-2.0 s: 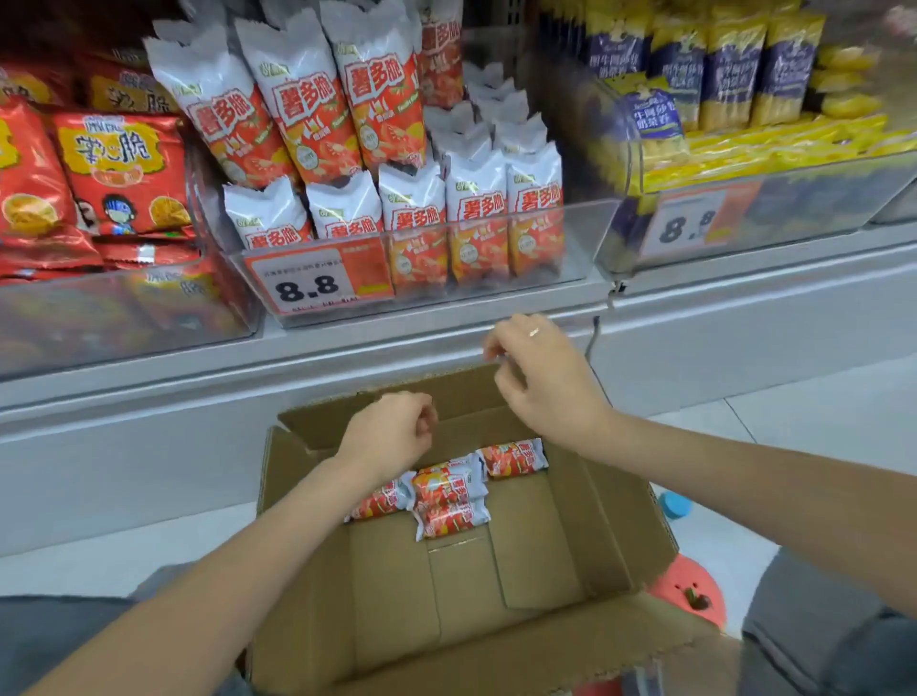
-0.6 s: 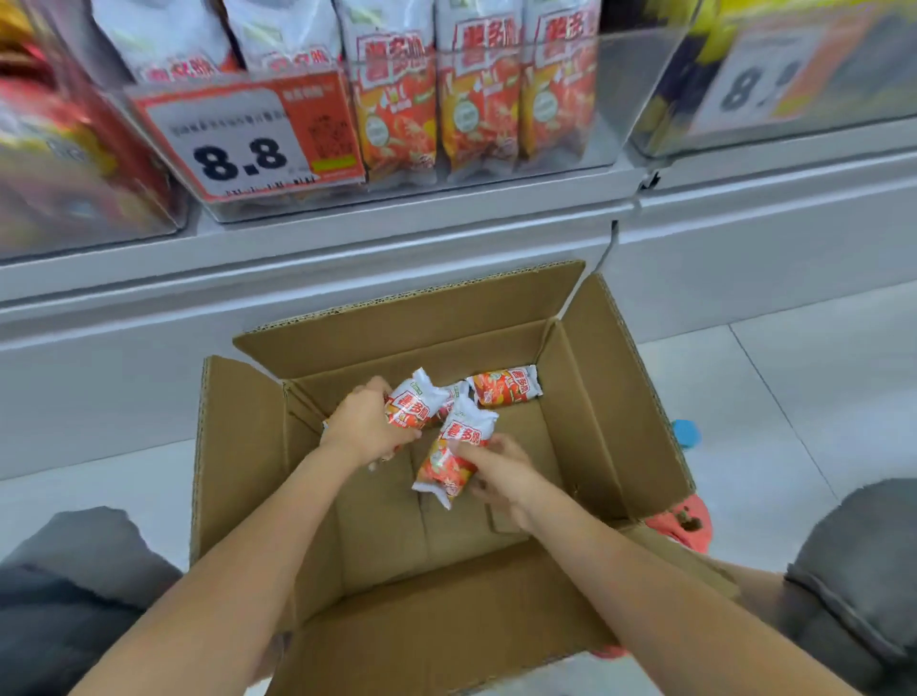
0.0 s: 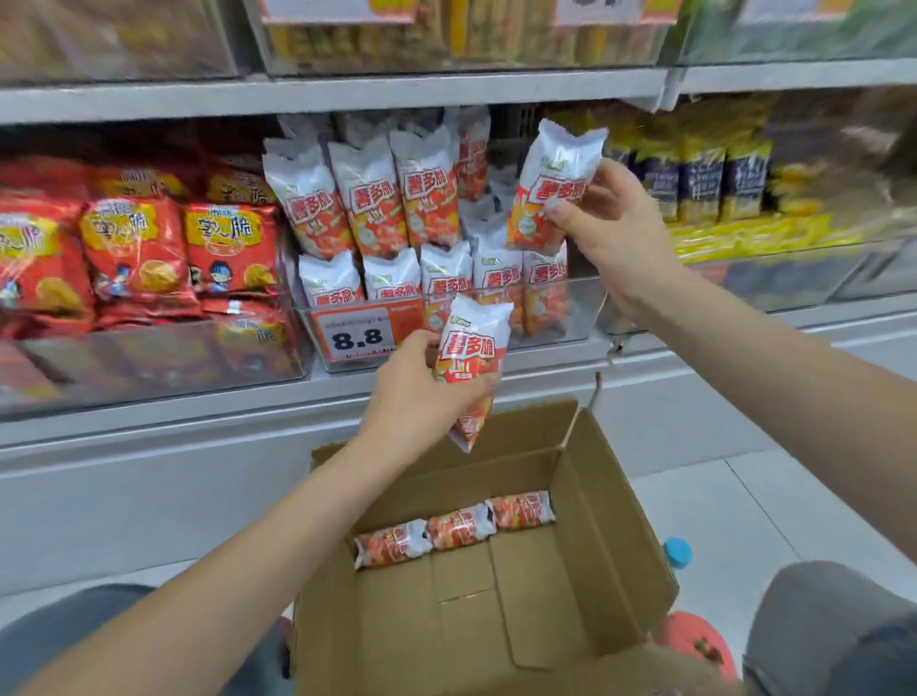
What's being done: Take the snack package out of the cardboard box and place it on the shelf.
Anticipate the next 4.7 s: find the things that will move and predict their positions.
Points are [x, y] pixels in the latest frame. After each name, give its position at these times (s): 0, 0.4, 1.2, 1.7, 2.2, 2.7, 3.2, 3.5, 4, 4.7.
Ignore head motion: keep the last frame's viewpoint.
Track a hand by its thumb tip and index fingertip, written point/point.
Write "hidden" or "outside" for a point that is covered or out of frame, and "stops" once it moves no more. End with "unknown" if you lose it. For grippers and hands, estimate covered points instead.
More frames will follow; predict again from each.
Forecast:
red and white snack packet: [553, 187] [497, 152] [473, 166] [473, 166] hidden hidden hidden hidden hidden hidden
red and white snack packet: [470, 366] [460, 339] [452, 290] [518, 158] [483, 169] [491, 184] stops
red and white snack packet: [521, 511] [521, 511] [521, 511] [521, 511] [521, 511] [521, 511] [517, 503] [513, 510] [491, 564] [575, 395]
red and white snack packet: [393, 544] [393, 544] [393, 544] [393, 544] [393, 544] [393, 544] [406, 532] [407, 540] [413, 538] [519, 445]
left hand: [500, 371]/[461, 345] [490, 347]/[453, 308] [480, 312]/[432, 274] [469, 340]/[437, 298] [463, 336]/[437, 301] [456, 346]/[436, 317] [398, 547]/[402, 528] [400, 548]/[401, 529] [446, 525]/[425, 533] [572, 438]/[552, 418]
right hand: [545, 212]/[558, 181] [491, 165]/[516, 137] [432, 299]/[446, 288] [506, 184]/[536, 157] [479, 175]/[501, 159] [526, 236]/[550, 205] [549, 527]/[536, 498] [531, 520]/[523, 491] [503, 596]/[489, 541] [550, 409]/[538, 368]

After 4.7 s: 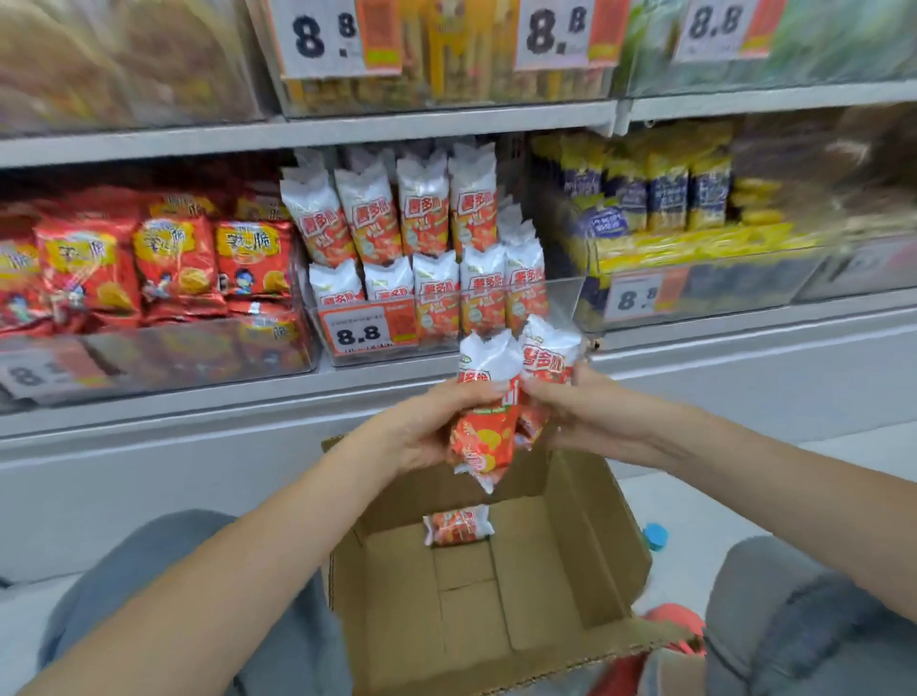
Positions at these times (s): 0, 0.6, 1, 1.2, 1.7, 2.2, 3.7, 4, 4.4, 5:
red and white snack packet: [543, 376] [553, 180] [535, 148] [516, 150] [505, 158] [503, 156] hidden hidden hidden hidden
red and white snack packet: [486, 410] [499, 310] [513, 263] [495, 264] [493, 268] [490, 269] [532, 161] [511, 162] [505, 165] [514, 176]
left hand: [528, 402]/[520, 394] [520, 319]/[511, 314] [534, 298]/[507, 273] [510, 284]/[490, 267] [511, 286]/[488, 269] [509, 286]/[488, 268] [504, 310]/[489, 281] [505, 305]/[490, 278] [500, 309]/[491, 276] [453, 451]/[469, 418]
right hand: [516, 384]/[513, 355] [527, 198]/[547, 198] [514, 144]/[538, 140] [501, 158]/[515, 147] [501, 175]/[509, 157] [494, 179]/[502, 164] [523, 170]/[557, 144] [501, 162]/[527, 145] [486, 181]/[520, 166] [529, 388]/[516, 376]

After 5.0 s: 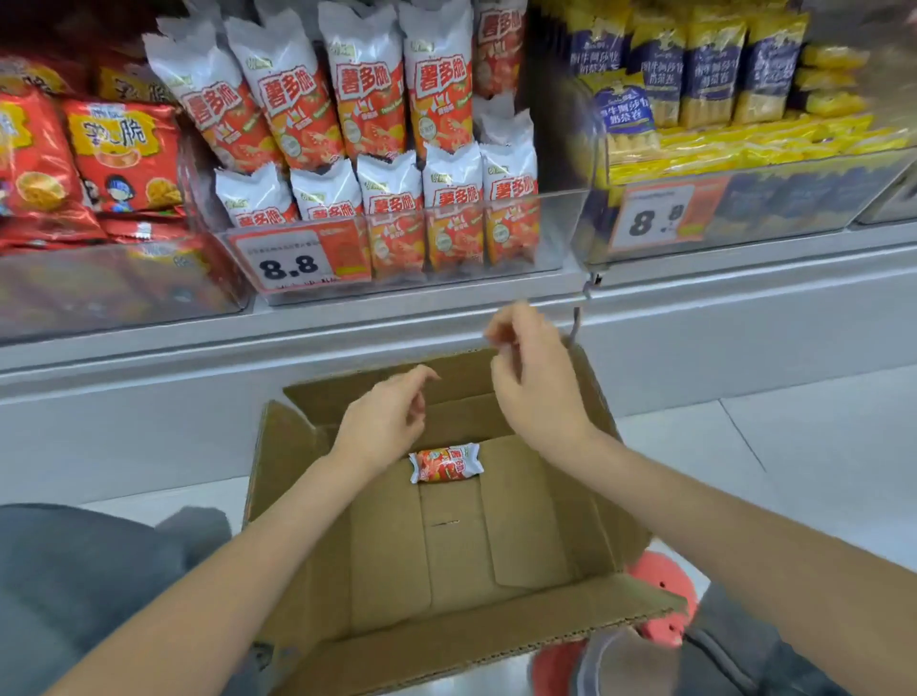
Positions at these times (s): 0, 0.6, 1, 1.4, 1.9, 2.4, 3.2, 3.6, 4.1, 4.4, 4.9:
red and white snack packet: [446, 464] [445, 460] [449, 470] [462, 415] [564, 35] [504, 45] [499, 40] [497, 42] [499, 37] [495, 40] [503, 46]
left hand: [419, 410]/[439, 372] [435, 459]/[426, 467] [439, 492]/[427, 492] [464, 431]/[450, 384] [421, 257]/[404, 120] [438, 283]/[433, 180] [448, 294]/[438, 187] stops
right hand: [506, 343]/[489, 330] [453, 474]/[458, 487] [445, 473]/[447, 476] [462, 418]/[468, 397] [555, 65]/[573, 13] [500, 52]/[529, 35] [465, 95]/[560, 44] [461, 86]/[509, 44] [470, 96]/[532, 36] [479, 92]/[520, 45] [493, 102]/[541, 66]

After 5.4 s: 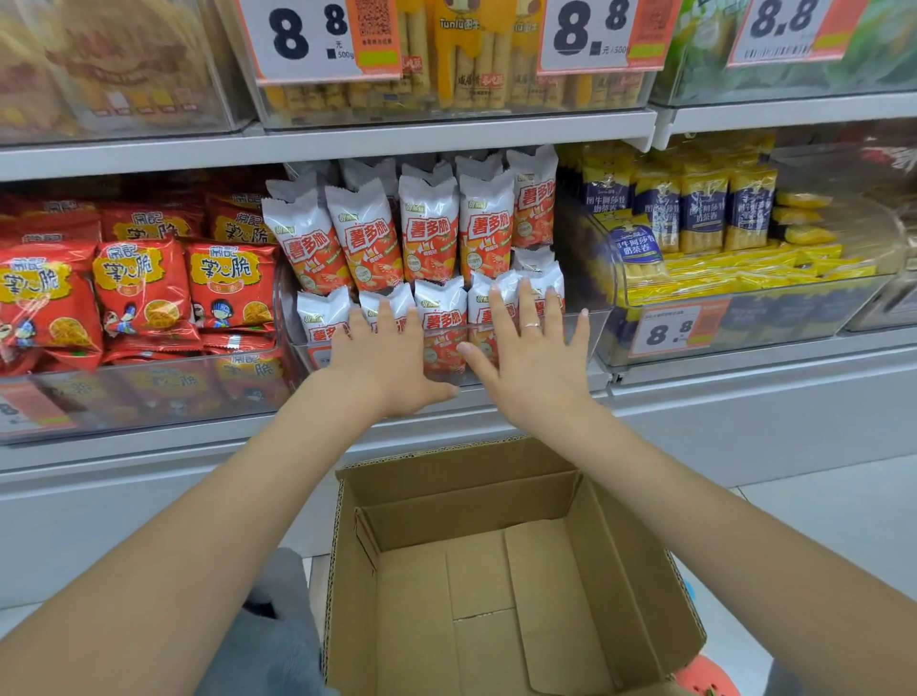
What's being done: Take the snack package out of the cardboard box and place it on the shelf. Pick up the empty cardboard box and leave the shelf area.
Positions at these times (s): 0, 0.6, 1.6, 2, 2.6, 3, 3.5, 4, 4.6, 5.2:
open brown cardboard box: [494, 591] [494, 591] [494, 591] [492, 591] [465, 622] [470, 653] [788, 695] outside hidden outside
left hand: [462, 382]/[412, 296] [416, 380]/[370, 298] [338, 460]/[315, 422] [364, 573]/[337, 526] [320, 545]/[320, 503] [263, 455]/[277, 414] [662, 153]/[619, 167] unknown
right hand: [467, 339]/[497, 281] [499, 309]/[543, 260] [586, 420]/[608, 376] [618, 554]/[627, 492] [654, 547]/[630, 489] [857, 573]/[806, 484] unknown

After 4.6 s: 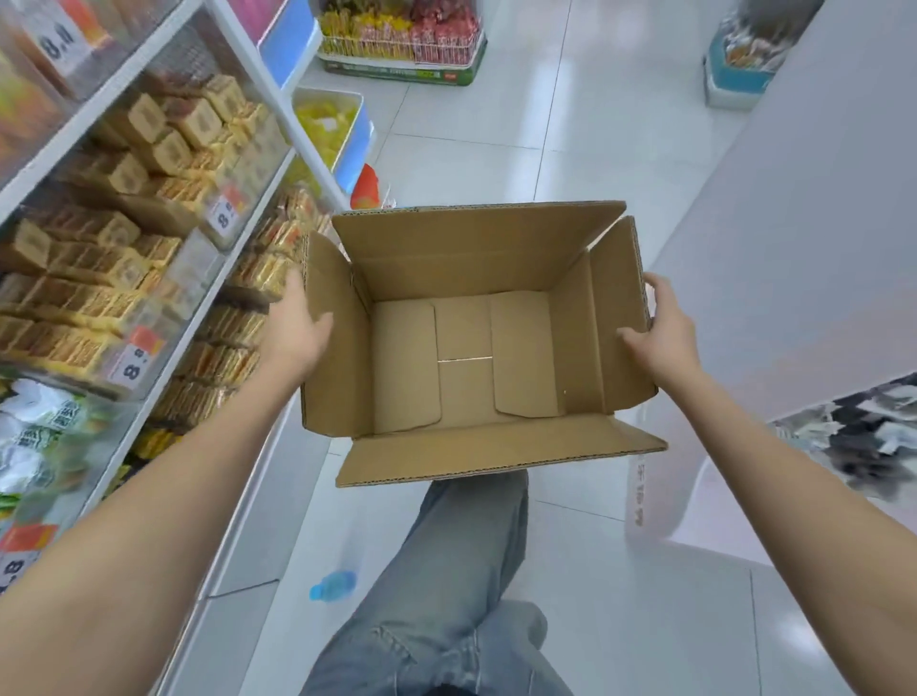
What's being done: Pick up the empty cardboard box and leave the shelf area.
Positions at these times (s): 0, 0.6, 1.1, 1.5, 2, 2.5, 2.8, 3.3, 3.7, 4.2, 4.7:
open brown cardboard box: [473, 349] [486, 196] [540, 82] [590, 12] outside outside outside outside outside [332, 66] [339, 96]
left hand: [328, 312]/[299, 270] [378, 171]/[364, 134] [452, 63]/[446, 35] outside outside outside outside outside outside [316, 103]/[298, 104] [325, 139]/[306, 141]
right hand: [630, 328]/[638, 278] [612, 196]/[625, 144] [645, 94]/[658, 50] [685, 30]/outside outside outside outside outside outside [348, 53]/[333, 47] [354, 79]/[340, 72]

